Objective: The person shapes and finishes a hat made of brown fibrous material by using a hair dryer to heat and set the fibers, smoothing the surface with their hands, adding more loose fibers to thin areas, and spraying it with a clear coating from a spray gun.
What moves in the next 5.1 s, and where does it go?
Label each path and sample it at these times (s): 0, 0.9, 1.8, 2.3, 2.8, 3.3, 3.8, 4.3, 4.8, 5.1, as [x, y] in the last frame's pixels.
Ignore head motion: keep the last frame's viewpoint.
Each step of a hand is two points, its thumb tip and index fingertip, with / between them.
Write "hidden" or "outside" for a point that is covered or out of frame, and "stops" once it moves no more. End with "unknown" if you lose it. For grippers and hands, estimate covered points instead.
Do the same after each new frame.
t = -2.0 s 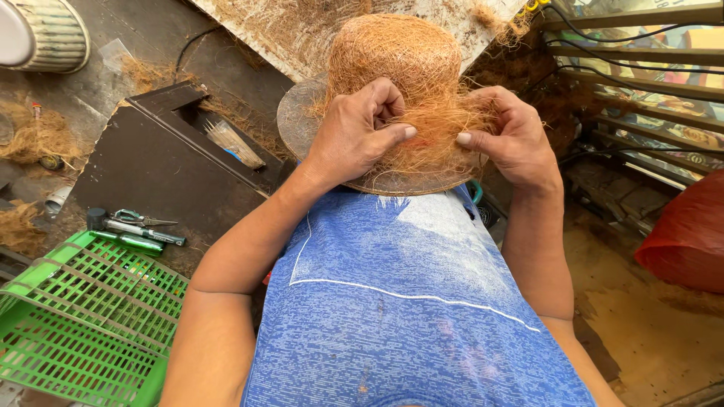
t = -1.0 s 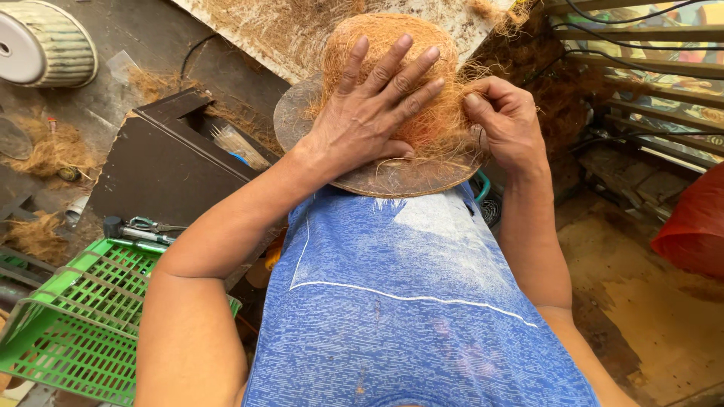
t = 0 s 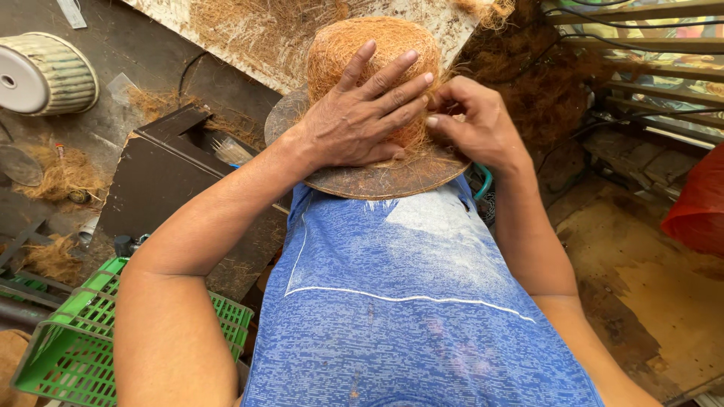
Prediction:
brown fiber hat on round mold: [372, 102] [367, 98] [370, 100] [371, 100] [368, 100] [381, 92] [391, 94] [389, 103] [385, 94] [389, 90]
tuft of brown fibers: [421, 128] [401, 120] [416, 125] [421, 131] hidden hidden hidden hidden hidden hidden
left hand: [400, 155]/[428, 95] [366, 119]/[365, 109] [378, 131]/[422, 113] [394, 139]/[434, 105] [290, 116]/[243, 63] [300, 139]/[274, 98] [300, 119]/[274, 83] [282, 94]/[266, 63] [288, 81]/[266, 54] outside
right hand: [429, 118]/[435, 110] [424, 114]/[440, 93] [436, 103]/[450, 100] [434, 129]/[445, 127] [507, 82]/[503, 80] [481, 111]/[481, 94] [485, 119]/[482, 109] unknown

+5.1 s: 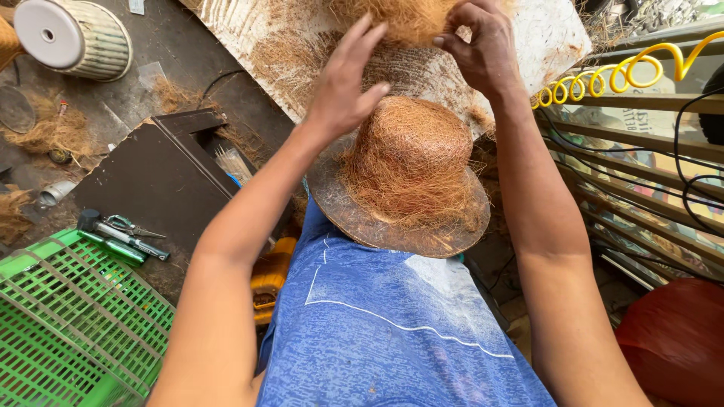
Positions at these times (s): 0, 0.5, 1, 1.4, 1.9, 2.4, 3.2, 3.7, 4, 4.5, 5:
tuft of brown fibers: hidden [444, 23] [450, 26] [471, 25] [490, 37] [578, 103] [419, 167] [410, 166] [404, 163] [409, 170] [415, 167]
left hand: [385, 80]/[385, 25] [404, 18]/outside [413, 30]/[421, 20] [462, 38]/[457, 17] [412, 35]/[405, 29] [425, 49]/[402, 58] [409, 179]/[403, 143] [396, 175]/[388, 143] [391, 169]/[380, 133] [389, 159]/[388, 169] [408, 189]/[404, 182]
right hand: [432, 40]/[451, 37] [450, 32]/[445, 28] [480, 31]/[478, 31] [474, 40]/[477, 26] [537, 38]/[539, 53] [579, 103]/[572, 107] [424, 177]/[433, 166] [420, 172]/[432, 160] [411, 168]/[426, 157] [426, 173]/[434, 164] [426, 170]/[434, 166]

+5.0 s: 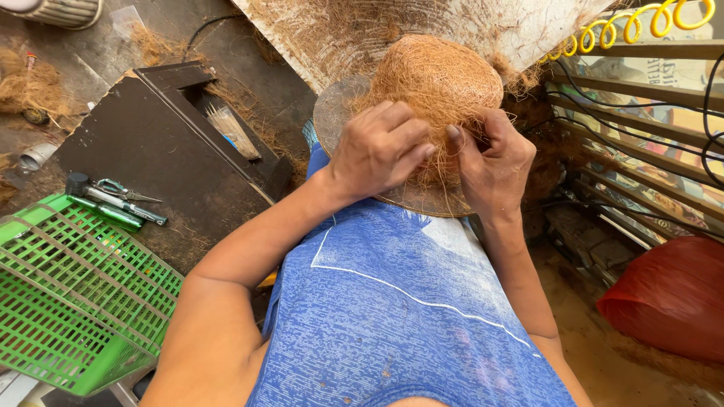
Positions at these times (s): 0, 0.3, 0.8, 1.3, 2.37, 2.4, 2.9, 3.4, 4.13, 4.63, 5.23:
brown fiber hat on round mold: [427, 119] [425, 120] [420, 119] [423, 124] [444, 121] [443, 122] [442, 123] [439, 125] [449, 120] stops
tuft of brown fibers: [441, 116] [445, 120] [462, 124] [452, 107] hidden hidden hidden hidden hidden hidden hidden
tuft of brown fibers: hidden hidden hidden hidden hidden hidden hidden hidden hidden outside [532, 112]
left hand: [433, 142]/[427, 134] [427, 119]/[428, 110] [439, 202]/[469, 144] [440, 207]/[465, 151] [414, 114]/[427, 104] [410, 107]/[424, 95] [352, 63]/[338, 42] [352, 53]/[341, 36] outside outside [534, 129]/[547, 93]
right hand: [453, 119]/[463, 115] [452, 135]/[472, 113] [462, 134]/[477, 120] [458, 92]/[463, 78] [462, 131]/[496, 73] [464, 133]/[498, 71] [522, 95]/[525, 57] outside outside outside [553, 118]/[552, 104]

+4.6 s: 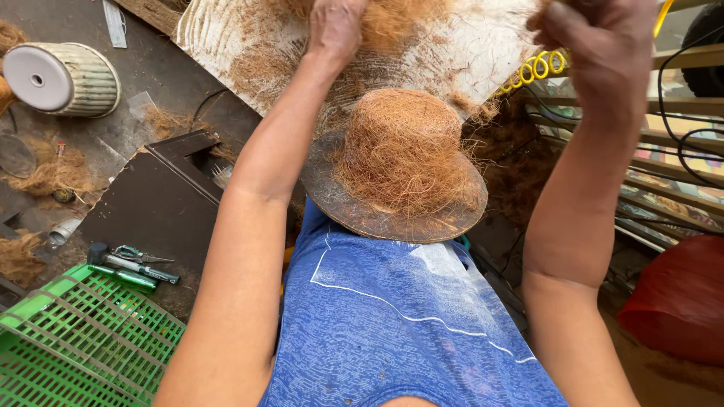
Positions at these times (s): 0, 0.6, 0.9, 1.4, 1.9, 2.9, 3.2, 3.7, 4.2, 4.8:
tuft of brown fibers: [543, 20] [450, 144] [422, 159] [415, 185] [413, 184] [417, 190] [415, 194] [408, 197] [408, 193] [423, 189]
left hand: [343, 13]/outside [448, 158]/[455, 127] [408, 170]/[412, 164] [401, 192]/[401, 179] [405, 199]/[400, 174] [410, 199]/[403, 174] [398, 195]/[396, 168] [384, 203]/[387, 195] [389, 201]/[388, 195] [407, 202]/[405, 198]
right hand: [542, 8]/[540, 11] [470, 146]/[471, 133] [436, 166]/[438, 156] [422, 191]/[424, 188] [424, 180]/[424, 184] [425, 186]/[427, 198] [422, 194]/[427, 203] [417, 197]/[422, 189] [421, 211]/[427, 198] [443, 193]/[452, 184]

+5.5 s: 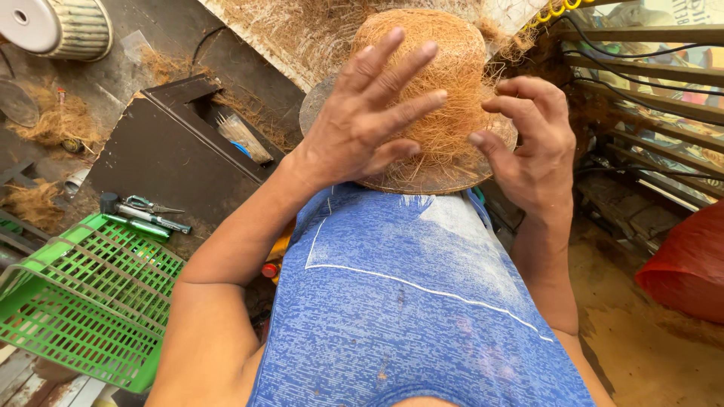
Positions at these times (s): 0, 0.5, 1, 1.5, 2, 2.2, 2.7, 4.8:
brown fiber hat on round mold: [414, 97] [413, 98] [417, 99] [414, 101] [417, 102] [418, 100] [414, 99] outside
left hand: [422, 147]/[444, 95] [410, 152]/[443, 78] [436, 140]/[436, 70] [435, 150]/[437, 68] [424, 157]/[415, 56] [381, 123]/[387, 95] [343, 102]/[354, 110] outside
right hand: [466, 133]/[483, 113] [489, 114]/[503, 111] [463, 131]/[472, 124] [444, 120]/[456, 125] [471, 111]/[479, 106] [463, 131]/[464, 129] [461, 123]/[457, 118] unknown

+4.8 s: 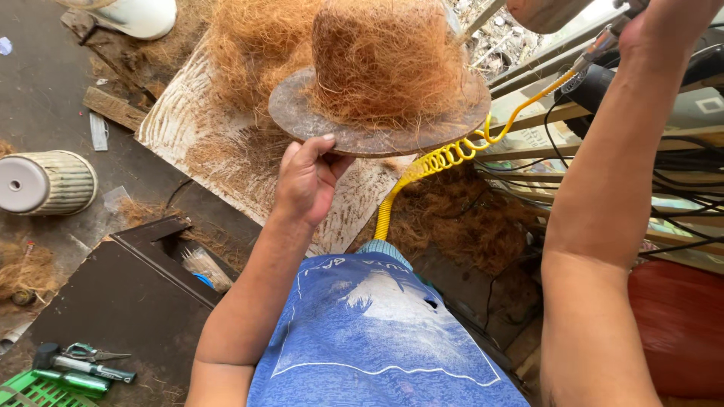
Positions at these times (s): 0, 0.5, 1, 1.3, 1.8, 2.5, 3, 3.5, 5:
brown fiber hat on round mold: [382, 70] [379, 50] [383, 53] [383, 53] [378, 57] [379, 72] [387, 100] [385, 125] [356, 128]
metal spray gun with canister: hidden [601, 63] [477, 158] [473, 161] [459, 175] [450, 187] [450, 227] [469, 263] [425, 249]
yellow coiled air hose: hidden [453, 182] [427, 243] [432, 230] [417, 246] [413, 241] [397, 237] [394, 290] [367, 286]
left hand: [328, 138]/[328, 140] [336, 117]/[320, 122] [345, 113]/[323, 116] [349, 113]/[329, 112] [346, 112]/[328, 111] [355, 131]/[335, 129] [365, 160]/[349, 145] [328, 168]/[315, 153] [338, 189]/[319, 155]

